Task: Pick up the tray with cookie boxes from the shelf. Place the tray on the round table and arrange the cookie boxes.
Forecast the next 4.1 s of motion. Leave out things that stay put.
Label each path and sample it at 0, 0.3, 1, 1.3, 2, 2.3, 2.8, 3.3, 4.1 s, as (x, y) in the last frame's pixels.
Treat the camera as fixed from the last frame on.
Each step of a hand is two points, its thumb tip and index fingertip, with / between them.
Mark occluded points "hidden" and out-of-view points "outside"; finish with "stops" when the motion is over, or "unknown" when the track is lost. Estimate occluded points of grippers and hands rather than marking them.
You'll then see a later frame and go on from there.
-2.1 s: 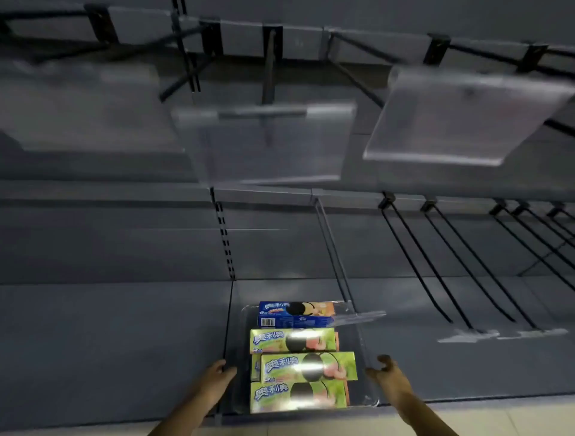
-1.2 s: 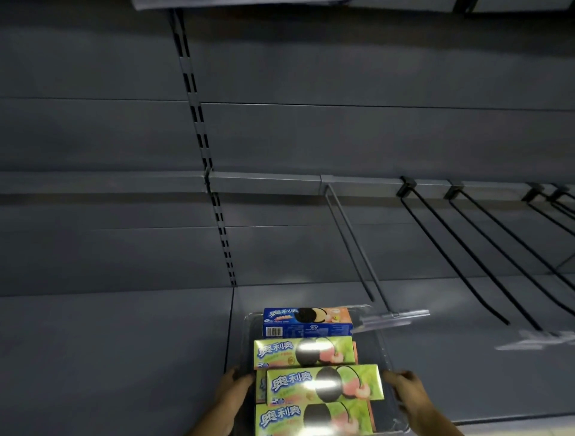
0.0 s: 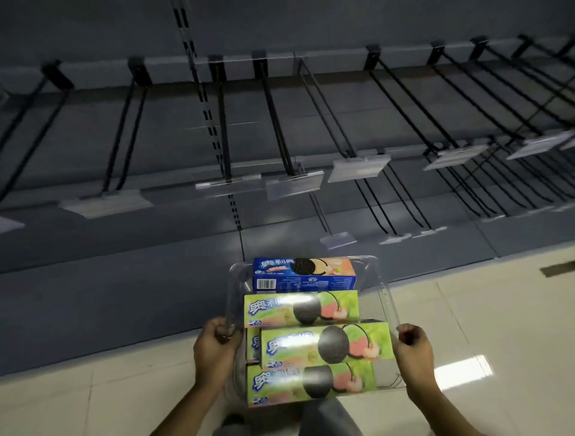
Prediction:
clear plastic tray: (313, 328) (309, 392) outside outside outside outside outside outside outside
green Oreo box: (326, 345) (321, 422) outside outside outside outside outside outside outside
green Oreo box: (301, 308) (302, 365) outside outside outside outside outside outside outside
green Oreo box: (253, 345) (237, 383) outside outside outside outside outside outside hidden
green Oreo box: (311, 382) outside outside outside outside outside outside outside outside
blue and peach Oreo box: (304, 273) (319, 325) outside outside outside outside outside outside outside
left hand: (240, 331)/(232, 325) (226, 356)/(221, 344) outside outside outside outside outside outside outside
right hand: (381, 335)/(395, 334) outside outside unknown

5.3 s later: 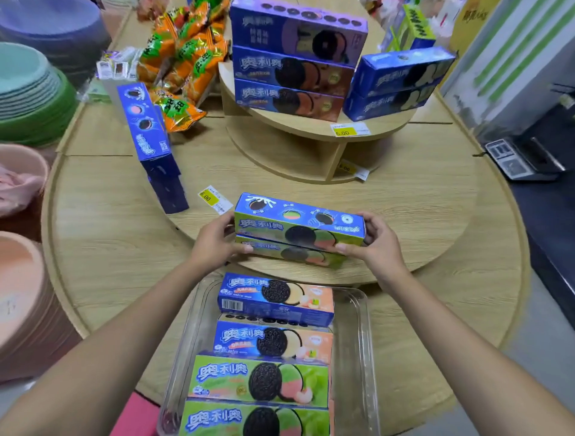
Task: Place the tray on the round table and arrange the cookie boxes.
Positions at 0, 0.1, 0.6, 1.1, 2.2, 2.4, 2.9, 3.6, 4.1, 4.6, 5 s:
green Oreo box: (300, 225) (297, 225) (294, 231) (288, 232) (288, 242) stops
green Oreo box: (261, 380) (261, 380) (261, 380) (261, 380) (262, 379) (263, 380) (268, 380) (318, 212) (307, 181) (298, 191) (299, 193)
green Oreo box: (255, 422) (255, 422) (255, 422) (255, 422) (260, 425) (261, 425) (255, 427) (289, 243) (292, 218) (290, 225) (293, 224)
left hand: (250, 253)/(249, 221) (247, 255)/(246, 223) (244, 249)/(244, 219) (239, 249)/(240, 223) outside/(203, 377) outside/(196, 377) outside/(188, 408) (236, 260)/(221, 215) (249, 219)/(235, 184) (244, 222)/(233, 186) (238, 212)/(233, 180)
right hand: (336, 253)/(351, 220) (333, 255)/(346, 222) (325, 267)/(337, 233) (322, 267)/(332, 234) (292, 406)/(313, 362) (297, 404)/(319, 365) (307, 416)/(320, 357) (368, 255)/(389, 200) (350, 212)/(369, 169) (340, 222)/(362, 177) (342, 236)/(358, 200)

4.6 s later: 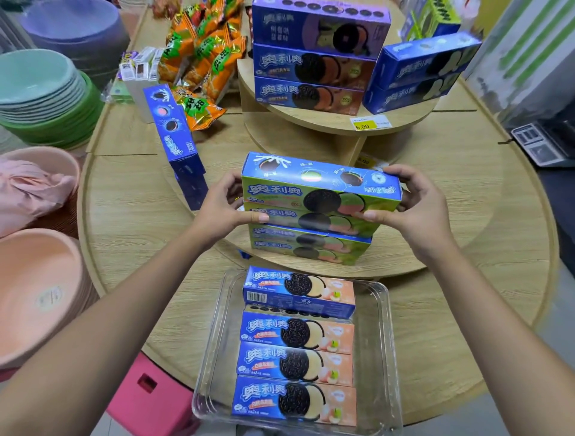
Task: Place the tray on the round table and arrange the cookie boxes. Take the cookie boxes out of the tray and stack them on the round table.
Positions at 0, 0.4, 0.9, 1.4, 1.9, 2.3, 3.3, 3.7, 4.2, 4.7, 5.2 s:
clear plastic tray: (300, 351) (300, 351) (300, 351) (300, 351) (300, 351) (301, 352) (430, 368) (472, 350) (488, 326) (488, 332) (484, 325)
blue and peach Oreo box: (299, 290) (299, 290) (299, 290) (299, 290) (299, 290) (300, 290) (393, 301) (429, 288) (438, 276) (439, 285) (437, 280)
blue and peach Oreo box: (296, 332) (296, 332) (296, 332) (296, 332) (296, 332) (297, 334) (420, 351) (458, 335) (476, 315) (476, 320) (473, 315)
blue and peach Oreo box: (295, 363) (295, 363) (295, 363) (295, 363) (295, 363) (295, 366) (423, 383) (459, 365) (475, 341) (473, 346) (468, 339)
blue and peach Oreo box: (294, 401) (294, 401) (294, 401) (294, 401) (294, 401) (294, 405) (448, 426) (488, 406) (509, 372) (507, 376) (500, 368)
left hand: (268, 218)/(256, 183) (263, 209)/(256, 178) (260, 209)/(258, 181) (261, 209)/(260, 181) (230, 261)/(218, 235) (226, 337)/(221, 331) (341, 376)/(336, 385) (382, 358)/(378, 367) (414, 351)/(410, 357) (419, 358)/(415, 365) (418, 348)/(414, 359)
right hand: (362, 218)/(384, 173) (364, 231)/(380, 195) (372, 236)/(381, 204) (372, 231)/(380, 202) (393, 288)/(411, 262) (371, 349)/(387, 344) (502, 340)/(504, 335) (534, 324)/(536, 320) (534, 293)/(531, 287) (530, 299)/(528, 293) (529, 296)/(527, 291)

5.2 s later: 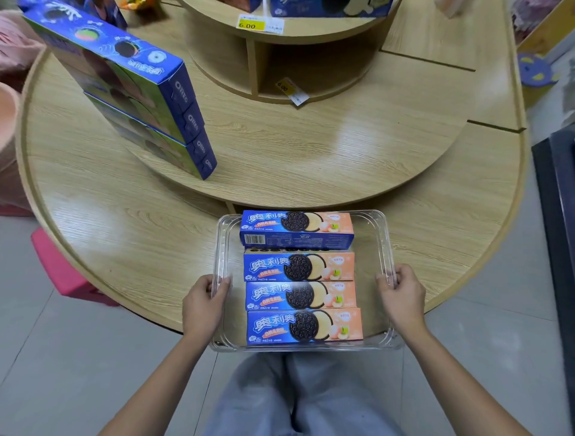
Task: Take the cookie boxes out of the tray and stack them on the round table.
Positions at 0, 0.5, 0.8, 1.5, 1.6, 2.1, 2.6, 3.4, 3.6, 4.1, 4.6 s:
blue and peach Oreo box: (296, 229) (296, 229) (296, 229) (299, 232) (306, 224) (345, 149) (301, 145) (309, 153) stops
blue and peach Oreo box: (298, 267) (300, 266) (299, 266) (288, 270) (285, 264) (297, 182) (292, 176) (299, 181) stops
left hand: (228, 275)/(224, 285) (279, 270)/(247, 241) (280, 264)/(255, 257) (254, 284)/(240, 260) (249, 283)/(234, 252) (258, 197)/(241, 168) (250, 184)/(243, 157) (252, 188)/(246, 159) (253, 186)/(245, 157) (254, 186)/(245, 157) (264, 285)/(263, 257)
right hand: (379, 276)/(385, 272) (335, 220)/(345, 230) (323, 221)/(334, 226) (342, 248)/(350, 216) (348, 243)/(358, 209) (385, 181)/(409, 144) (346, 167)/(357, 129) (346, 180)/(356, 143) (345, 181)/(355, 142) (344, 183)/(357, 136) (340, 271)/(342, 246)

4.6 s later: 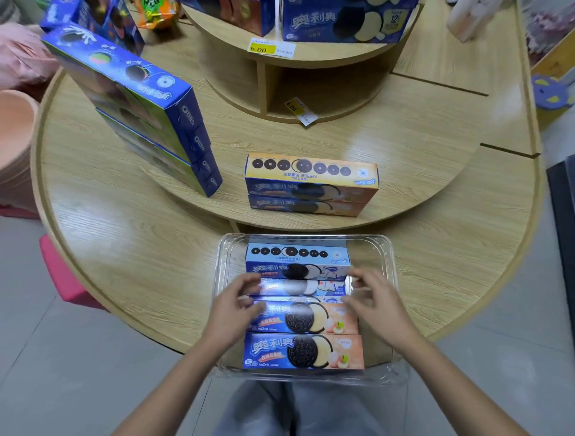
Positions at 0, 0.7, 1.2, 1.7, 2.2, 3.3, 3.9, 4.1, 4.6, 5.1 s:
blue and peach Oreo box: (302, 317) (301, 316) (297, 319) (321, 281) (355, 189) (332, 120) (322, 126) stops
blue and peach Oreo box: (304, 352) (303, 351) (302, 354) (288, 326) (292, 222) (314, 166) stops
left hand: (263, 309)/(263, 280) (267, 354)/(255, 325) (261, 366)/(254, 334) (250, 348)/(234, 305) (241, 238)/(230, 191) (263, 163)/(251, 124) (261, 153)/(251, 126) (262, 155)/(252, 127) (265, 157)/(252, 126) (236, 247)/(225, 228)
right hand: (342, 299)/(345, 272) (335, 325)/(348, 304) (336, 336)/(342, 307) (365, 320)/(377, 276) (428, 241)/(429, 182) (390, 153)/(403, 109) (370, 172)/(388, 120) (374, 172)/(392, 123) (375, 171)/(396, 122) (385, 268)/(404, 246)

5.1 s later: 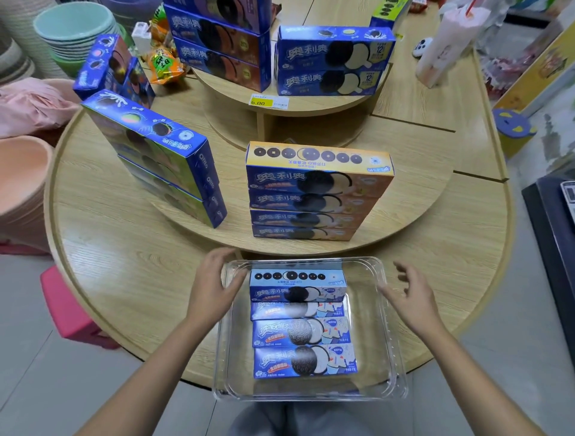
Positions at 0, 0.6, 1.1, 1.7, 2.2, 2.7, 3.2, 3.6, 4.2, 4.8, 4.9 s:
clear plastic tray: (309, 328) (308, 331) (361, 340) (485, 306) (477, 268) (475, 257) (469, 255) stops
light blue Oreo box: (305, 360) (304, 362) (356, 372) (486, 336) (483, 294) (490, 281) (487, 279) (487, 278) (486, 280) (527, 262) (531, 269)
light blue Oreo box: (301, 332) (301, 334) (350, 341) (469, 310) (464, 276) (465, 266) (460, 265) (458, 265) (458, 265) (450, 265) (449, 265)
light blue Oreo box: (297, 310) (297, 312) (344, 318) (455, 292) (450, 261) (449, 255) (444, 254) stops
light blue Oreo box: (297, 284) (297, 286) (343, 290) (445, 267) (438, 241) (438, 238) (434, 236) (443, 233) stops
left hand: (243, 273)/(232, 255) (233, 323)/(225, 319) (280, 332)/(271, 324) (405, 324)/(390, 322) (416, 295)/(404, 297) (429, 296)/(416, 302) (426, 294)/(408, 298) (444, 283)/(419, 273) (470, 297)/(433, 298) (504, 286)/(456, 283) (510, 293)/(459, 287)
right hand: (378, 287)/(393, 266) (379, 315)/(385, 314) (434, 320)/(438, 320) (536, 262)/(536, 258) (513, 227)/(513, 225) (500, 214)/(497, 212) (496, 214)/(495, 213) (489, 235)/(480, 220) (490, 270)/(479, 252) (485, 243)/(479, 241) (475, 247)/(467, 239)

